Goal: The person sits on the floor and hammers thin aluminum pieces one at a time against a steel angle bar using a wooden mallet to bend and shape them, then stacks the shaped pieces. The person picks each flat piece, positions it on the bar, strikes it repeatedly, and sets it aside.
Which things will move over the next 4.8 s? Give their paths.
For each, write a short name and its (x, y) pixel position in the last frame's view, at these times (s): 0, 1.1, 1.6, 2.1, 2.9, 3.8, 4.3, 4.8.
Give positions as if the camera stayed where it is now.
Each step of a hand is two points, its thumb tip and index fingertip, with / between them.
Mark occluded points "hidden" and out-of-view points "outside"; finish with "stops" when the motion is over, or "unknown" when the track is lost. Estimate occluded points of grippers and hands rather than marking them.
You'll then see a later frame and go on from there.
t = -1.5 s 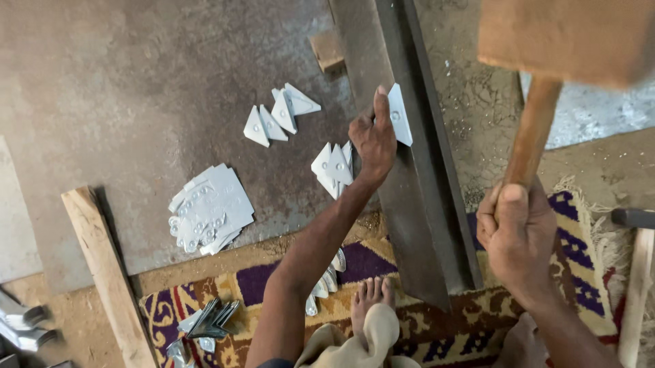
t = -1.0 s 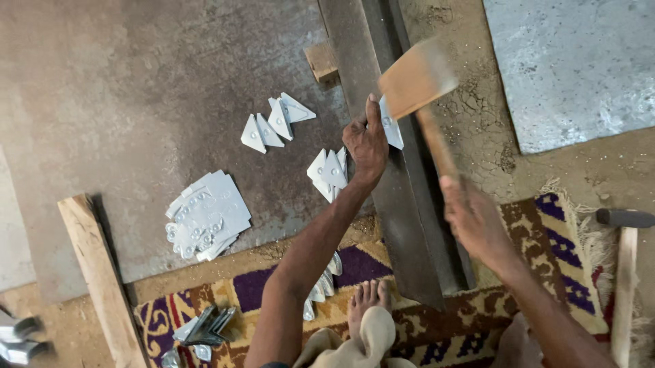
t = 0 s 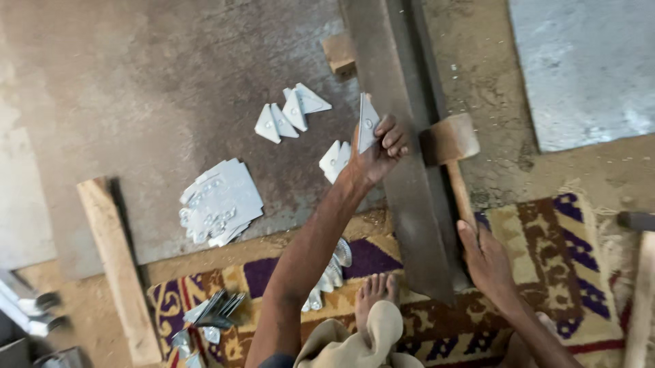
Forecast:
wooden mallet: (451, 158) (455, 162) (454, 154) (530, 141) (541, 86) (476, 77) (450, 121) (469, 150)
triangular aluminum piece: hidden (324, 110) (404, 112) (406, 114) (406, 117) stops
left hand: (373, 106)/(389, 132) (324, 108)/(319, 104) (389, 88)/(391, 121) (390, 98)/(394, 127) (388, 102)/(392, 133) (392, 97)/(396, 126) (399, 109)/(394, 95) (389, 103)/(392, 132)
right hand: (464, 226)/(464, 237) (458, 226)/(464, 226) (462, 224)/(458, 234) (495, 219)/(481, 229) (516, 196)/(499, 214) (493, 180)/(477, 197) (479, 200)/(477, 208) (482, 226)/(478, 241)

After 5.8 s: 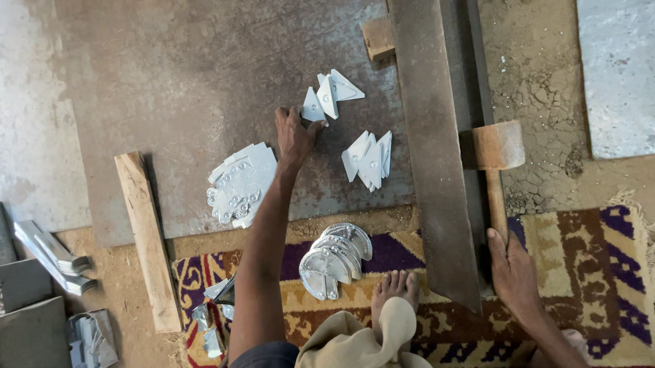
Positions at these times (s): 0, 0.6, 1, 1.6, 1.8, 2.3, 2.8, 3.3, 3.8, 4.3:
wooden mallet: (492, 166) (492, 167) (492, 167) (493, 167) (493, 167) (492, 166) (496, 156) (509, 133) (505, 101) (628, 73)
triangular aluminum piece: (312, 107) (307, 108) (309, 124) (308, 128) (308, 125) (408, 110) (445, 105) (448, 107) stops
left hand: (325, 123)/(300, 109) (326, 119)/(296, 108) (309, 118)/(290, 117) (301, 132)/(274, 122) (319, 141)/(291, 127) (406, 105)/(403, 108) (433, 86)/(437, 103) (437, 94)/(440, 101) (426, 97)/(434, 106) (435, 94)/(441, 111)
right hand: (494, 235)/(495, 240) (492, 236)/(493, 236) (493, 236)/(495, 236) (492, 235)/(494, 235) (493, 235)/(494, 235) (491, 235)/(496, 235) (495, 227)/(488, 239) (516, 216)/(503, 235) (517, 195)/(508, 222) (576, 191)/(545, 201)

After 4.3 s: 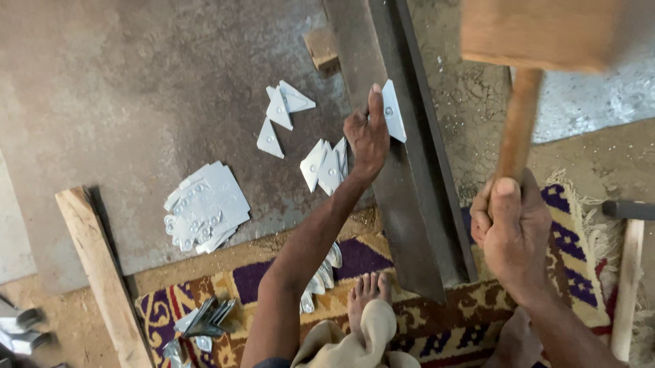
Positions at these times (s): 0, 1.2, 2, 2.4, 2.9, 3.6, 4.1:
wooden mallet: (529, 72) (452, 135) (435, 159) (437, 159) (440, 152) (469, 137) (441, 116)
triangular aluminum piece: (392, 111) (393, 113) (321, 167) hidden hidden hidden hidden
triangular aluminum piece: (269, 139) (269, 139) (269, 139) (264, 138) (377, 111) (389, 112) (387, 115)
left hand: (377, 100)/(385, 115) (383, 106)/(379, 93) (324, 155)/(319, 154) (275, 143)/(247, 139) (380, 99)/(377, 113) (373, 95)/(381, 117) (374, 100)/(384, 114)
right hand: (502, 183)/(481, 194) (470, 213)/(466, 224) (448, 221)/(450, 227) (447, 218)/(449, 231) (448, 218)/(447, 232) (460, 213)/(453, 227) (463, 205)/(450, 215)

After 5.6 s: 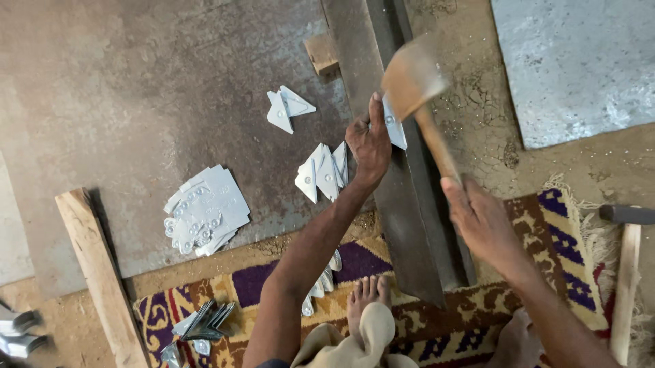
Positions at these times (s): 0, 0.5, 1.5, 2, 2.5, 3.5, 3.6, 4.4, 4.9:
wooden mallet: (420, 106) (507, 105) (443, 164) (443, 164) (443, 165) (443, 164) (442, 163) (441, 160) (473, 138)
triangular aluminum piece: (393, 124) (394, 121) (315, 177) (299, 184) stops
triangular aluminum piece: (278, 113) (278, 113) (278, 113) (274, 114) (260, 131) (252, 136) (250, 135) (384, 116) (391, 118)
left hand: (376, 103)/(380, 113) (386, 104)/(383, 113) (320, 165)/(316, 167) (289, 128)/(259, 113) (256, 134)/(224, 132) (269, 145)/(236, 141) (264, 142)/(237, 142) (369, 97)/(373, 126) (374, 102)/(384, 117)
right hand: (459, 187)/(457, 183) (498, 207)/(483, 227) (444, 228)/(444, 240) (442, 229)/(443, 243) (442, 229)/(441, 244) (443, 229)/(441, 240) (442, 228)/(441, 241) (446, 231)/(443, 237) (465, 217)/(456, 231)

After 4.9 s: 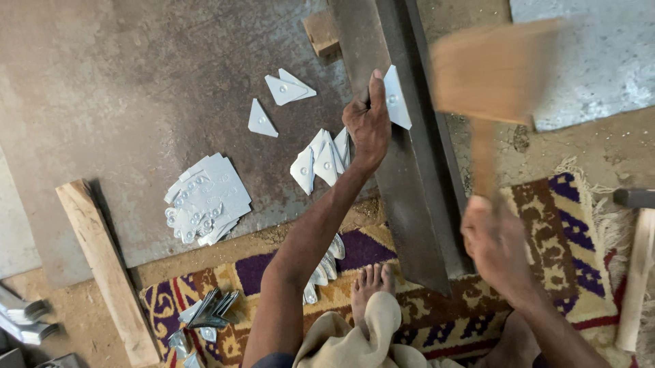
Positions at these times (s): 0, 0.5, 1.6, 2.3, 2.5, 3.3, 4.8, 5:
wooden mallet: (483, 117) (521, 79) (468, 69) (476, 119) (445, 143) (440, 145) (485, 104) (424, 116)
triangular aluminum piece: (395, 98) (396, 100) (395, 102) (394, 103) (344, 117) hidden hidden hidden
triangular aluminum piece: (261, 120) (261, 120) (261, 120) (261, 120) (261, 120) (259, 116) (389, 97) (384, 77)
left hand: (377, 81)/(387, 97) (381, 83)/(390, 100) (378, 84)/(387, 96) (383, 83)/(380, 118) (366, 101)/(360, 128) (265, 116)/(251, 112) (374, 76)/(385, 96) (368, 77)/(382, 93)
right hand: (473, 200)/(463, 215) (515, 195)/(487, 208) (492, 178)/(476, 194) (477, 206)/(477, 222) (458, 212)/(461, 233) (449, 209)/(446, 209) (485, 203)/(466, 215) (447, 201)/(445, 220)

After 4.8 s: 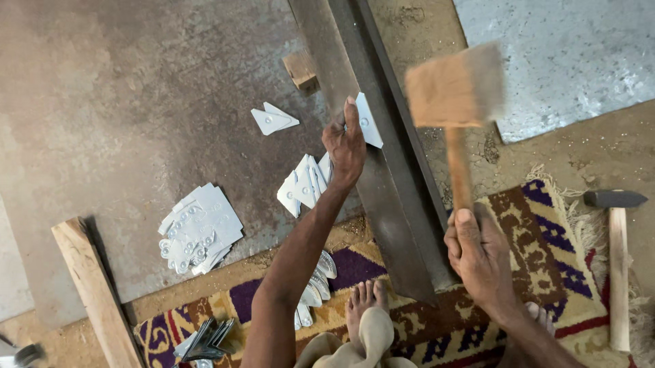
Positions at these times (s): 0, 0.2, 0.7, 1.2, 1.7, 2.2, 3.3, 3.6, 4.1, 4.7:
wooden mallet: (453, 123) (400, 137) (435, 86) (473, 90) (413, 105) (434, 140) (420, 161) stops
triangular aluminum piece: (366, 122) (359, 104) (365, 122) (366, 121) (366, 122) (366, 123) hidden hidden hidden hidden
triangular aluminum piece: (268, 122) (268, 122) (268, 122) (268, 122) (268, 122) (268, 122) (268, 122) (263, 119) (250, 144) (246, 151)
left hand: (351, 104)/(364, 121) (345, 105)/(360, 118) (353, 102)/(356, 130) (351, 103)/(358, 124) (355, 118)/(351, 96) (351, 102)/(358, 131) (269, 138)/(246, 140) (284, 124)/(248, 126) (235, 142)/(231, 143) (246, 146)/(233, 148)
right hand: (464, 215)/(449, 228) (430, 216)/(431, 235) (451, 183)/(437, 203) (455, 175)/(448, 191) (449, 190)/(442, 189) (451, 216)/(444, 220) (430, 220)/(427, 223) (429, 219)/(432, 220) (430, 219)/(432, 221) (429, 219)/(429, 224)

